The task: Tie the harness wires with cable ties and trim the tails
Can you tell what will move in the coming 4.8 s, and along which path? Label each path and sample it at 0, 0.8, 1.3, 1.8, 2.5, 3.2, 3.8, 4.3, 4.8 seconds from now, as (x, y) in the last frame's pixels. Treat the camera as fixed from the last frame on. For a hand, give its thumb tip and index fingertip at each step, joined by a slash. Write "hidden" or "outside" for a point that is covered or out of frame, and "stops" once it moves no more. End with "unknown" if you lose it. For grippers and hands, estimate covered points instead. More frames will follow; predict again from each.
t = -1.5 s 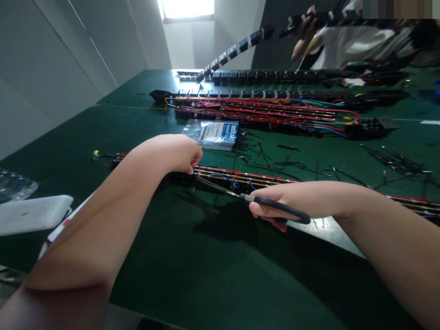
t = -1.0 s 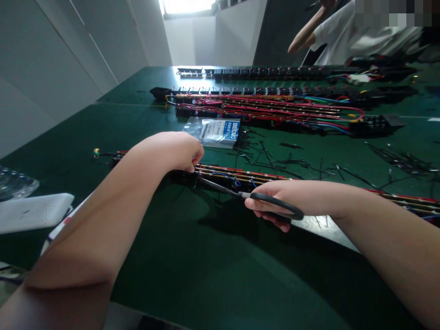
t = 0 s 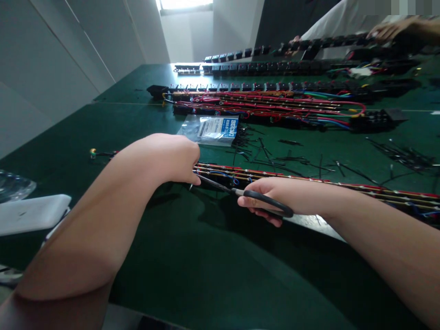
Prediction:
black-handled scissors: (241, 192) (293, 162) (279, 186) (275, 183) (300, 174) (296, 198) (294, 199) (302, 187) (354, 191)
left hand: (197, 180)/(185, 175) (210, 150)/(196, 156) (238, 158)/(234, 161) (235, 159)/(234, 163) (229, 150)/(225, 157) (225, 155)/(220, 162) (244, 195)/(220, 188) (230, 184)/(218, 190) (270, 162)/(262, 171)
right hand: (235, 206)/(252, 212) (285, 184)/(297, 179) (290, 197)/(298, 195) (284, 194)/(294, 192) (298, 189)/(309, 188) (297, 218)/(323, 221) (292, 214)/(312, 219) (304, 201)/(316, 207) (350, 208)/(366, 204)

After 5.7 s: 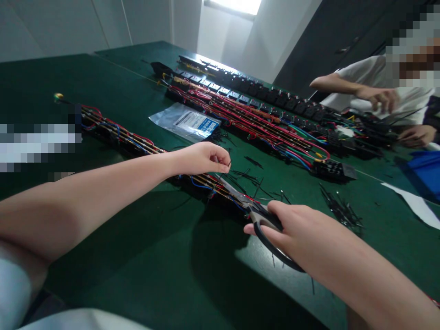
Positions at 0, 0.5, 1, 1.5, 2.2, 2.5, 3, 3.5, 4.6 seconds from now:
black-handled scissors: (253, 209) (255, 208) (242, 203) (245, 200) (259, 248) (256, 240) (253, 238) (252, 237) (256, 239)
left hand: (228, 171)/(226, 172) (229, 172)/(226, 174) (228, 174)/(226, 176) (230, 166)/(228, 169) (212, 198)/(192, 203) (207, 199)/(192, 209) (208, 198)/(194, 211) (205, 198)/(194, 212) (210, 202)/(194, 213)
right hand: (254, 220)/(267, 226) (248, 222)/(268, 223) (232, 216)/(259, 217) (242, 213)/(262, 219) (262, 274)/(264, 284) (251, 253)/(263, 269) (245, 249)/(249, 259) (243, 257)/(252, 259) (239, 258)/(258, 257)

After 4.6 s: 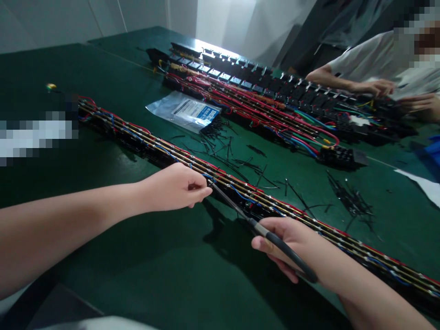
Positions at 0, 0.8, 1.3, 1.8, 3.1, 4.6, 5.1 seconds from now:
black-handled scissors: (258, 227) hidden hidden (297, 225) outside (334, 239) (403, 268)
left hand: (210, 191)/(194, 203) (266, 181)/(257, 183) (266, 181)/(262, 182) (268, 181)/(265, 184) (308, 203)/(306, 201) (309, 201)/(307, 204) (311, 192)/(313, 197)

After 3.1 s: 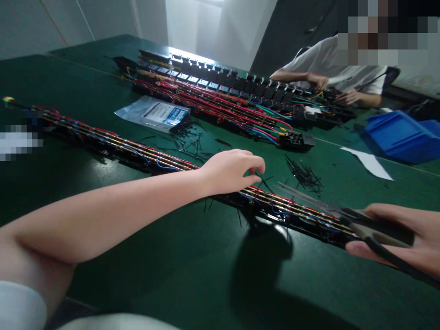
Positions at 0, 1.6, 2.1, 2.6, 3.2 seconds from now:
black-handled scissors: (357, 224) (283, 203) (330, 216) (389, 232) (338, 222)
left hand: (258, 177)/(258, 176) (261, 176)/(260, 179) (261, 168)/(265, 173) (295, 190)/(290, 193) (295, 188)/(291, 192)
right hand: (337, 226)/(356, 227) (268, 221)/(294, 211) unknown

